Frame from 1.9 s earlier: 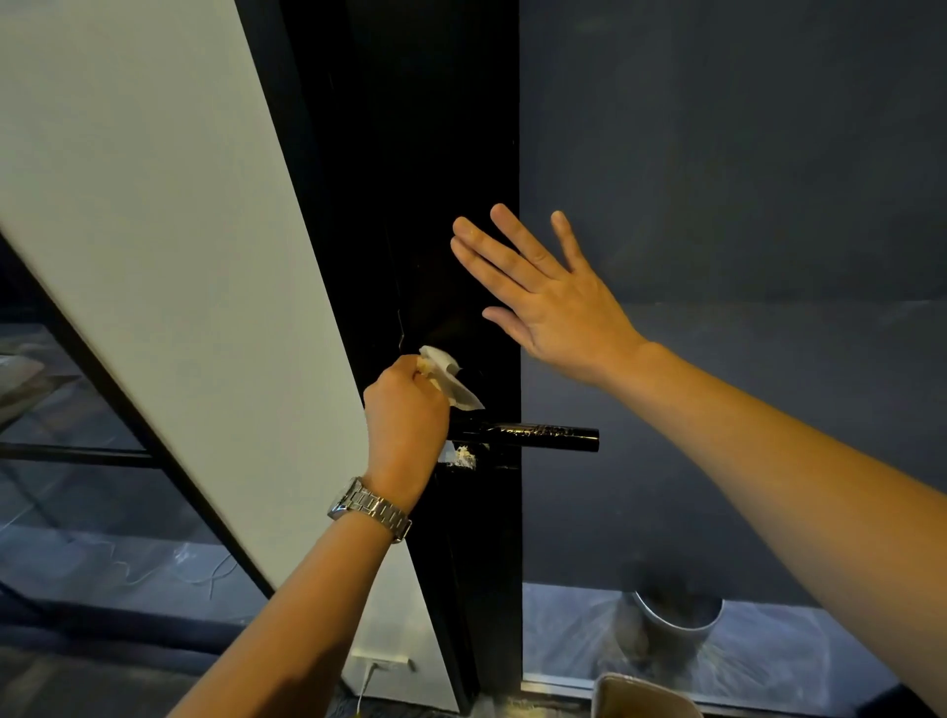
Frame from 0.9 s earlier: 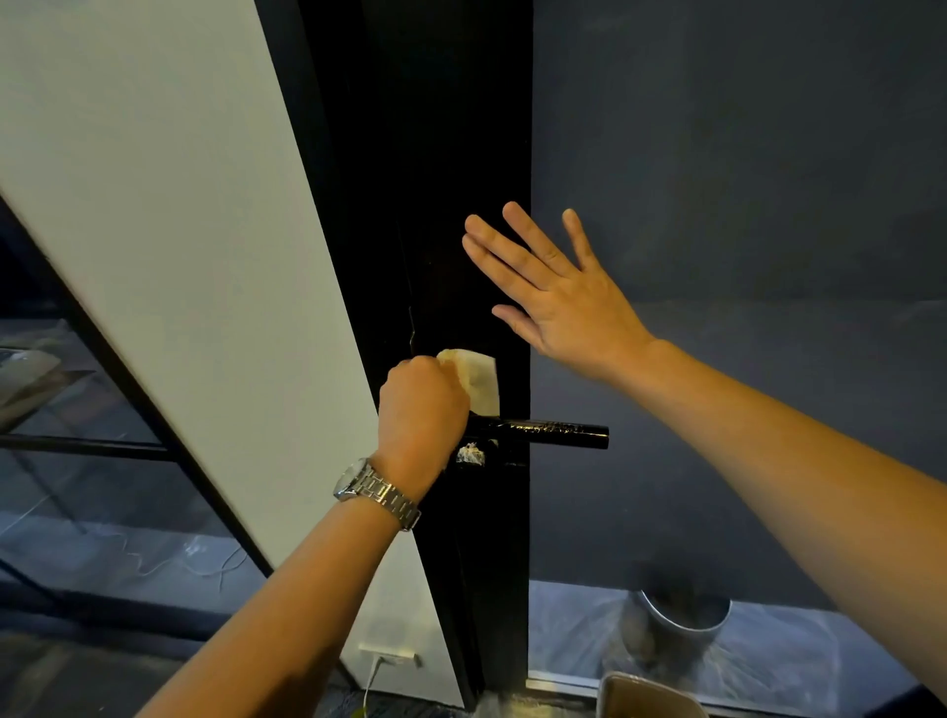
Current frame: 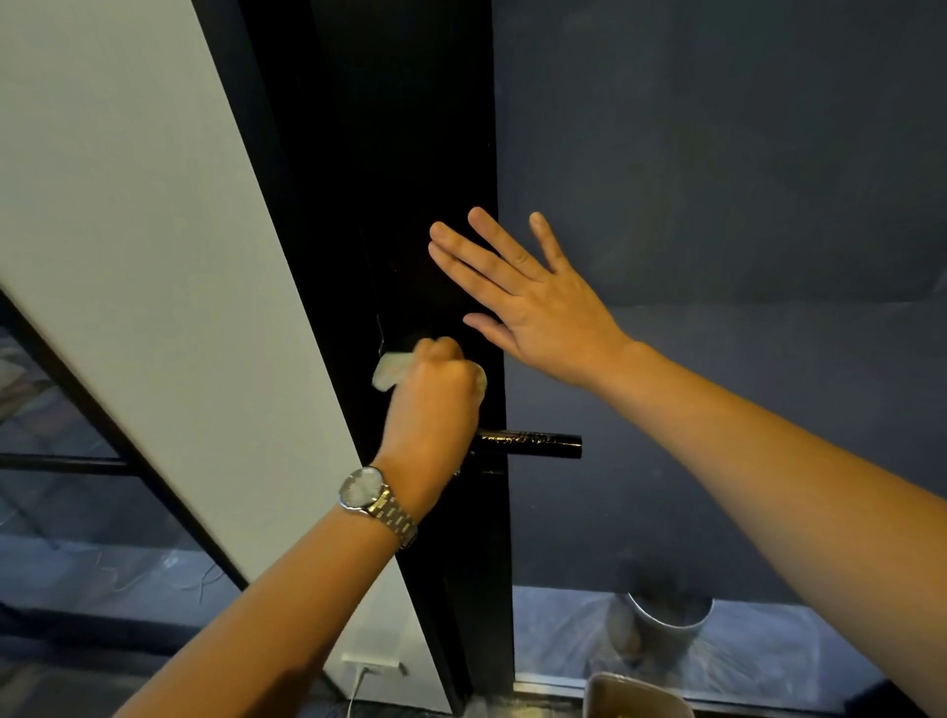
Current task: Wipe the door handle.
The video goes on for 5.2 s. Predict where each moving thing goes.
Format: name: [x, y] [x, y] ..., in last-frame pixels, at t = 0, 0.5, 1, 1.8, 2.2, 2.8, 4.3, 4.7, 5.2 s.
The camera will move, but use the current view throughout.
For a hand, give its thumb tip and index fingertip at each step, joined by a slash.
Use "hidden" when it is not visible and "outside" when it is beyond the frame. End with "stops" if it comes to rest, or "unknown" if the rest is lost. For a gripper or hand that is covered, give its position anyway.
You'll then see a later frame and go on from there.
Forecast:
white cleaning wipe: [397, 372] [465, 388] [422, 394] [459, 386] [466, 391] [440, 392] [443, 388] [435, 382] [444, 415]
left hand: [468, 384]/[472, 389] [461, 353]/[459, 359] [409, 388]/[426, 419] [453, 377]/[454, 354] [472, 380]/[473, 383] [431, 372]/[416, 351] [419, 365]/[427, 353] [417, 372]/[414, 357] [419, 389]/[429, 375]
right hand: [468, 302]/[441, 235] [471, 302]/[441, 235] [469, 302]/[440, 234] [469, 302]/[442, 235] [471, 302]/[442, 235] [467, 302]/[440, 235] [472, 307]/[442, 236] [495, 320]/[451, 258] [471, 419]/[504, 450]

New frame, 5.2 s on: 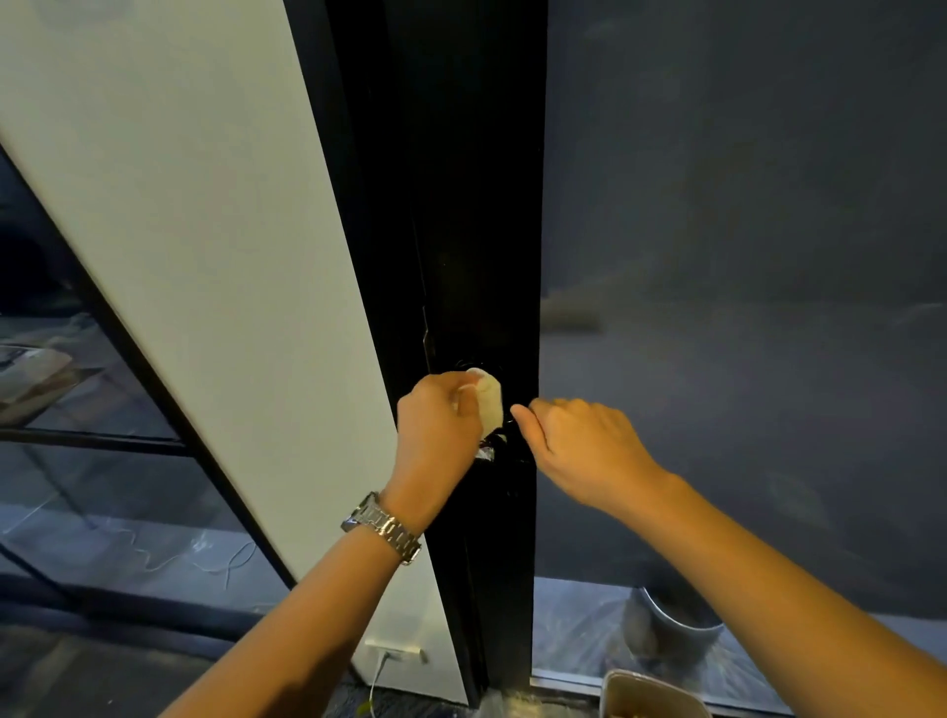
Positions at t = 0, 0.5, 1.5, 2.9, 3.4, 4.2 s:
white cleaning wipe: [485, 401] [490, 378] [466, 373] [458, 442] [462, 442] [480, 443]
left hand: [463, 376]/[471, 364] [480, 355]/[481, 341] [455, 354]/[454, 337] [456, 418]/[454, 402] [513, 455]/[520, 447] [472, 441]/[478, 439]
right hand: [512, 404]/[542, 435] [529, 389]/[562, 439] [525, 388]/[561, 441] [546, 387]/[572, 444] stops

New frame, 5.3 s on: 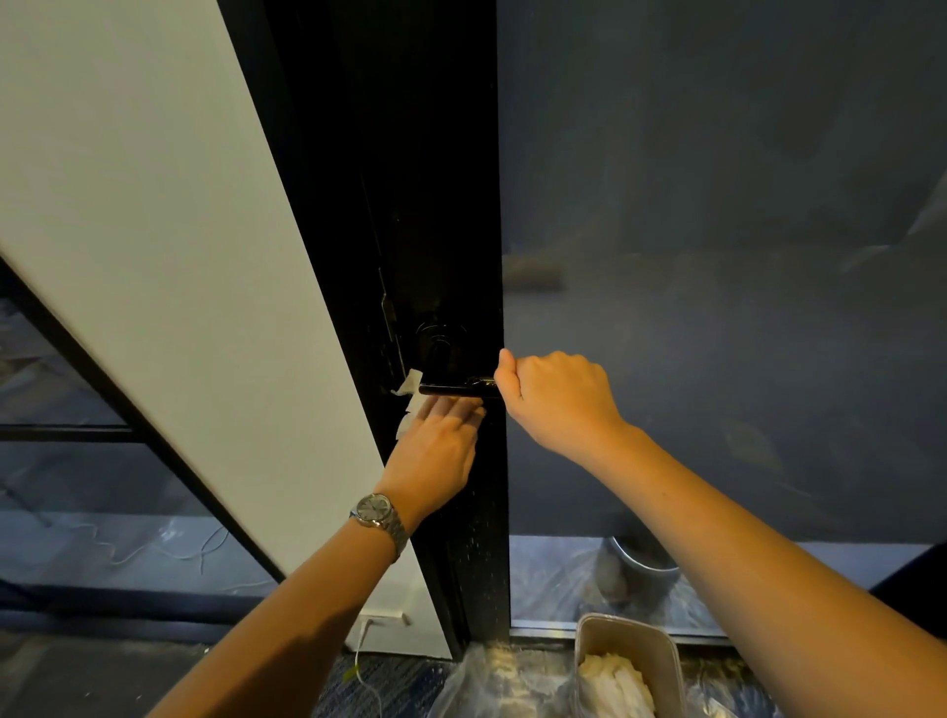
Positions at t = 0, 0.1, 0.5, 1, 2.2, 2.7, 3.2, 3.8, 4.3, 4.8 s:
white cleaning wipe: [416, 403] [408, 395] [408, 405] [414, 404] [429, 404] [450, 406] [455, 414] stops
left hand: [475, 444]/[479, 419] [467, 431]/[468, 415] [457, 412]/[462, 402] [473, 431]/[481, 415] [472, 457]/[480, 442] [470, 422]/[470, 417] [463, 428]/[469, 423] [469, 430]/[477, 425] [438, 410]/[455, 400] [473, 427]/[474, 413]

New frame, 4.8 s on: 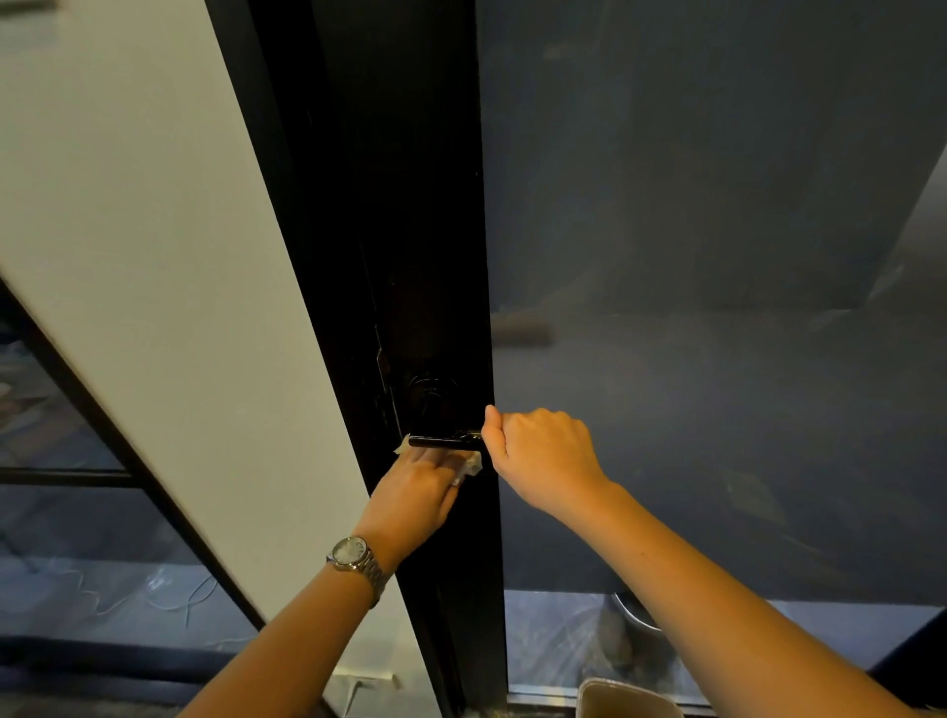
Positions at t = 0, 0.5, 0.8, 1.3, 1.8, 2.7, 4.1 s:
white cleaning wipe: [450, 459] [446, 457] [445, 460] [459, 458] [467, 475] [444, 456] [454, 492]
left hand: [462, 478]/[464, 464] [460, 479]/[454, 447] [459, 485]/[460, 450] [448, 455]/[449, 446] [473, 516]/[481, 495] [427, 458]/[429, 442] [432, 480]/[442, 479]

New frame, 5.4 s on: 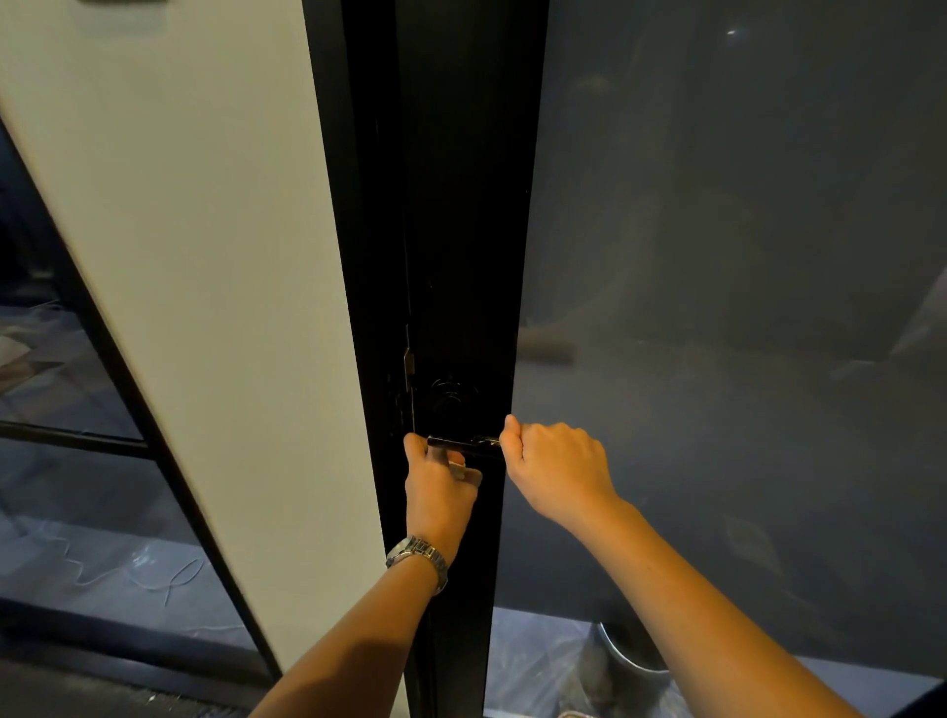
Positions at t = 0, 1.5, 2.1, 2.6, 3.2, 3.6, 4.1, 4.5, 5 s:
white cleaning wipe: [457, 471] [451, 460] [437, 456] [462, 469] [449, 469] [447, 464] [442, 480] [432, 487] [450, 459]
left hand: [471, 471]/[455, 455] [469, 464]/[462, 432] [434, 450]/[429, 424] [465, 462]/[458, 430] [437, 457]/[438, 451] [457, 459]/[426, 449] [457, 445]/[460, 448] [447, 467]/[456, 461] [436, 462]/[443, 467]

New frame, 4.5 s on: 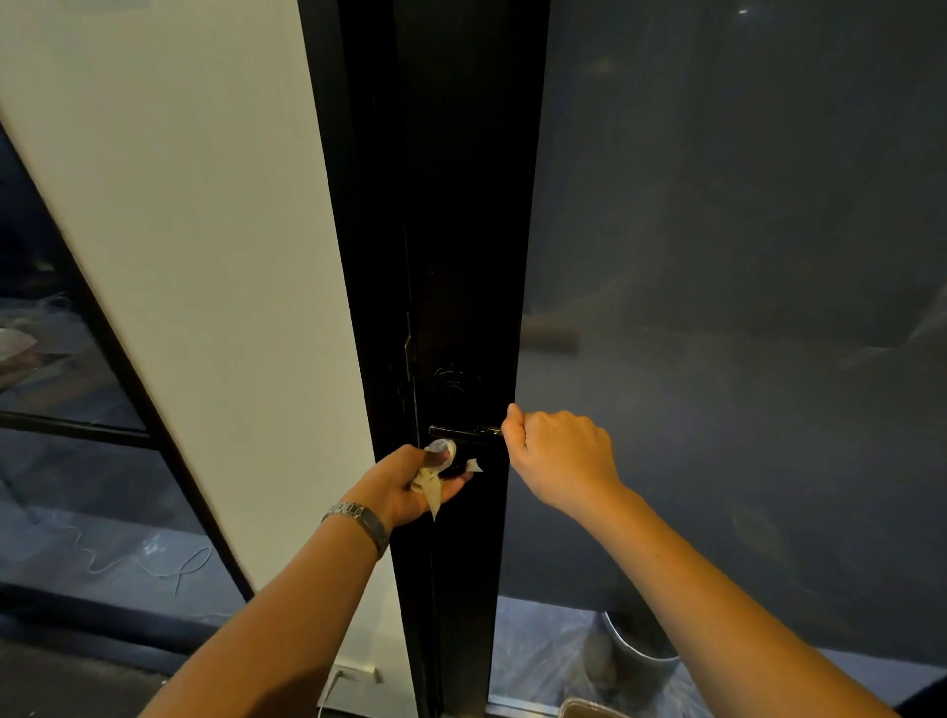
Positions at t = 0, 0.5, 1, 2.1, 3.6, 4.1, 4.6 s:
white cleaning wipe: [435, 477] [453, 449] [463, 453] [454, 450] [437, 442] [434, 447] [426, 396]
left hand: [451, 457]/[459, 451] [439, 452]/[446, 457] [458, 452]/[460, 448] [467, 459]/[467, 436] [436, 451]/[443, 435] [422, 457]/[434, 433] [414, 388]/[422, 374]

